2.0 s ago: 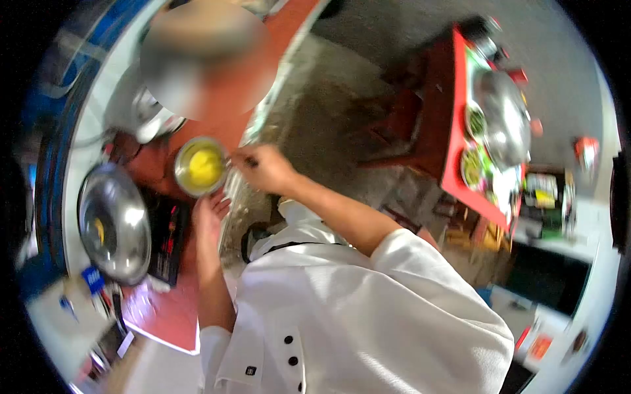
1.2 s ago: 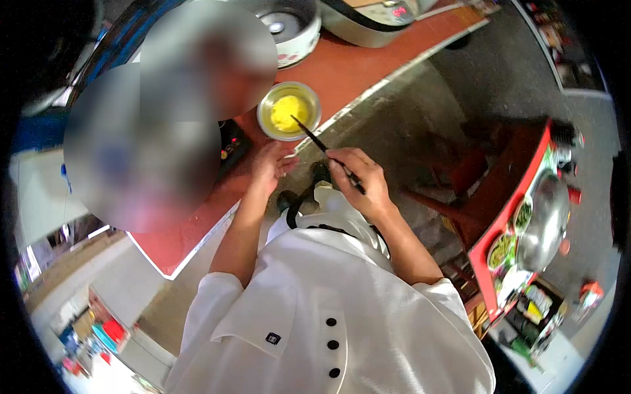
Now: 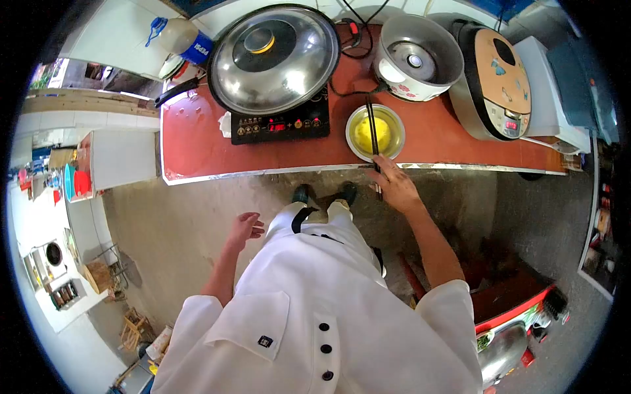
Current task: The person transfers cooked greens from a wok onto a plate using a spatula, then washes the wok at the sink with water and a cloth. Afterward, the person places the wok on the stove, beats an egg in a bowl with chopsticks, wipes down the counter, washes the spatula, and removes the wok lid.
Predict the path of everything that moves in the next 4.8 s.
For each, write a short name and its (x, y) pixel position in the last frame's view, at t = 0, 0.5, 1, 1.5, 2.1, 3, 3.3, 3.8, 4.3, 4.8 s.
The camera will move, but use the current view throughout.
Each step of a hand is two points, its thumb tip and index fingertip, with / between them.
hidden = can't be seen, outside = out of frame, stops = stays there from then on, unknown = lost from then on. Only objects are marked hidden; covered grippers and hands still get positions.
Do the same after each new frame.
black chopsticks: (375, 146) (373, 139) (365, 137) stops
grey-green cloth: hidden hidden hidden hidden (72, 184) (72, 184) (72, 184) (72, 186) (56, 194) (65, 209)
left hand: (255, 215)/(259, 215) (262, 224)/(265, 224) (251, 234)/(256, 233) (219, 247)/(224, 249) (188, 278)/(193, 278) (135, 285)/(137, 284) (111, 273)/(112, 272) (104, 264)/(106, 264) (69, 225)/(71, 223) (70, 208)/(72, 203)
right hand: (376, 182)/(375, 172) (392, 175)/(382, 160) (410, 182)/(381, 159) (273, 203)/(272, 187) (213, 194)/(219, 190) (94, 226)/(96, 223) (66, 217)/(66, 215) (74, 187)/(75, 186) (51, 185)/(53, 186) (59, 205)/(60, 203)

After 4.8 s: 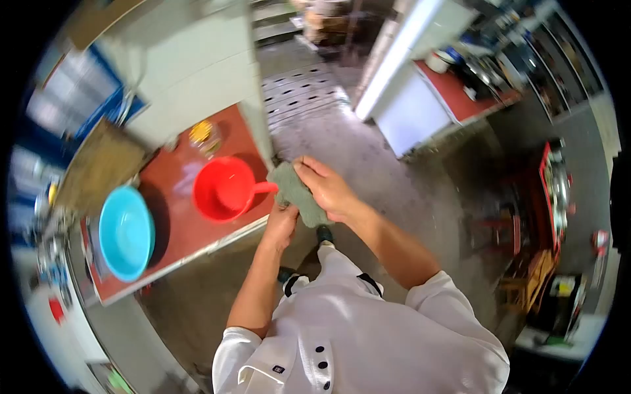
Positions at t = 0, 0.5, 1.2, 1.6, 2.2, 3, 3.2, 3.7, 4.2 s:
grey-green cloth: (298, 193) (453, 160) (505, 133) (495, 112) (477, 99) (456, 81) (452, 76) (464, 90) (426, 75)
crumpled white tissue: (472, 93) (472, 93) (472, 93) (472, 93) (468, 94) (451, 99) (444, 99) (443, 98) (438, 101)
left hand: (298, 198)/(300, 187) (454, 145)/(449, 150) (501, 132)/(494, 130) (476, 100)/(470, 91) (467, 95)/(466, 92) (455, 100)/(453, 98) (450, 101)/(448, 99) (448, 100)/(445, 98) (444, 102)/(441, 100)
right hand: (297, 162)/(288, 167) (457, 155)/(453, 155) (507, 146)/(501, 137) (498, 114)/(495, 114) (473, 104)/(476, 99) (457, 86)/(455, 83) (452, 75)/(452, 71) (467, 93)/(464, 88) (425, 78)/(422, 73)

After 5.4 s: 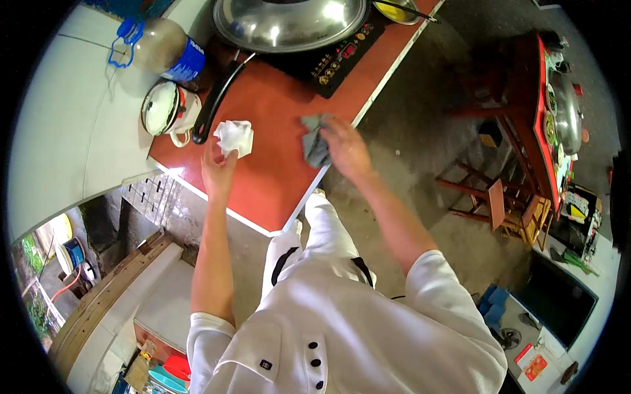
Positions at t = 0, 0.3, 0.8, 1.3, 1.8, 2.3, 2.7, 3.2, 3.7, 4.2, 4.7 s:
grey-green cloth: (315, 141) (364, 76) (284, 172) (206, 300) (235, 393) outside outside outside outside (166, 375) (165, 377)
left hand: (237, 154)/(218, 144) (242, 196)/(217, 186) (257, 236)/(245, 224) (210, 332)/(209, 318) (234, 393)/(224, 386) outside outside outside outside (172, 383)/(169, 381) (172, 386)/(173, 386)
right hand: (333, 140)/(323, 130) (375, 75)/(370, 63) (296, 190)/(289, 171) (214, 299)/(199, 296) outside outside outside outside outside/(167, 393) (167, 375)/(163, 374) (170, 375)/(168, 371)

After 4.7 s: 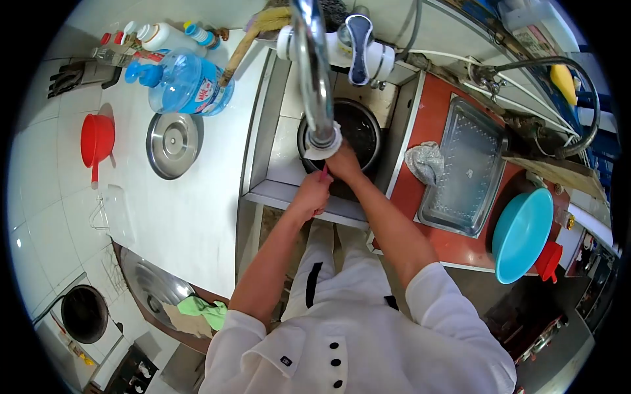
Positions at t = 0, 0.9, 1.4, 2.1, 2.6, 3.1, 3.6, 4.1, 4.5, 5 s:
grey-green cloth: (337, 137) (330, 133) (337, 124) (331, 137) (336, 134) hidden hidden hidden hidden hidden
pink-red spatula: (324, 172) (334, 169) (324, 177) (337, 197) (316, 188) (326, 179) (299, 203) (281, 209) (301, 200) (325, 158)
chrome faucet handle: (359, 47) (359, 47) (359, 47) (359, 47) (359, 47) (359, 47) (367, 36) (380, 42) stops
left hand: (330, 178)/(330, 184) (329, 190)/(338, 195) (309, 216)/(328, 217) (329, 230)/(329, 222) (302, 233)/(299, 225) (310, 221)/(306, 212) (266, 260)/(265, 243) (271, 237)/(268, 224) (290, 234)/(294, 228) (312, 175)/(330, 200)
right hand: (321, 147)/(327, 134) (334, 146)/(338, 131) (338, 140)/(342, 121) (328, 140)/(336, 129) (341, 147)/(342, 133) (365, 145)/(372, 129) (369, 58)/(370, 35) (298, 175)/(302, 156) (332, 111)/(331, 108) (321, 173)/(318, 168)

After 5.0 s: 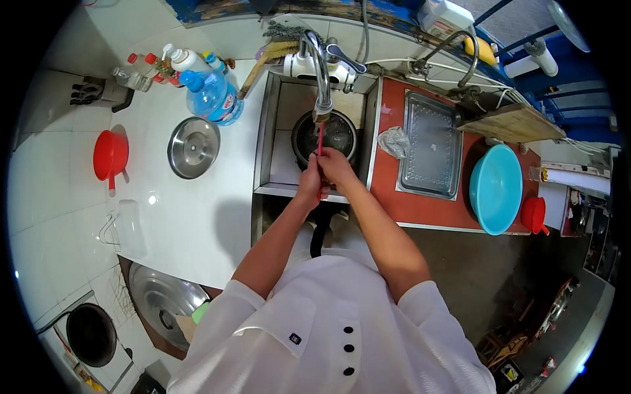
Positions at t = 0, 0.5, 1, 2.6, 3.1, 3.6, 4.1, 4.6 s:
pink-red spatula: (320, 141) (336, 150) (297, 114) (255, 150) (306, 184) (564, 266) (578, 270) (528, 241)
chrome faucet handle: (346, 58) (346, 58) (346, 58) (342, 82) hidden hidden hidden hidden
left hand: (313, 153)/(328, 171) (314, 104)/(328, 109) (318, 126)/(326, 126) (287, 150)/(291, 137) (347, 178)/(341, 162) (556, 258)/(552, 256) (571, 267)/(569, 268) (525, 242)/(524, 241)
right hand: (318, 155)/(315, 154) (340, 165)/(339, 158) (325, 132)/(321, 143) (377, 106)/(370, 93) (435, 310)/(438, 304) (434, 331)/(428, 330) (438, 334)/(435, 332) (489, 327)/(486, 326)

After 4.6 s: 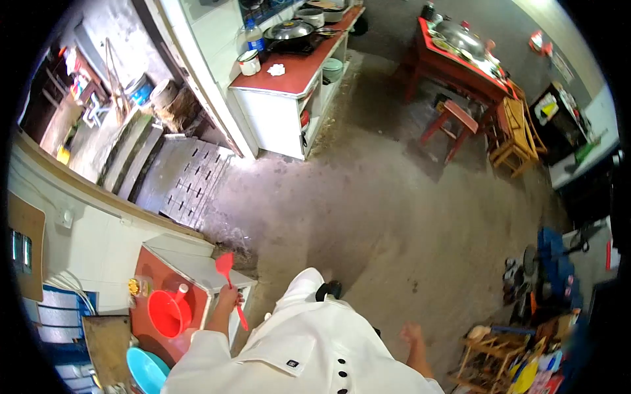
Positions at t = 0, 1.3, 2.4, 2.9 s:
pink-red spatula: (231, 284) (294, 71) (305, 32) hidden
left hand: (236, 283)/(236, 285) (294, 75)/(291, 80) (298, 29)/(294, 31) (291, 22)/(285, 22)
right hand: (408, 323)/(406, 323) (417, 85)/(416, 88) (347, 31)/(344, 33) (343, 30)/(341, 32)

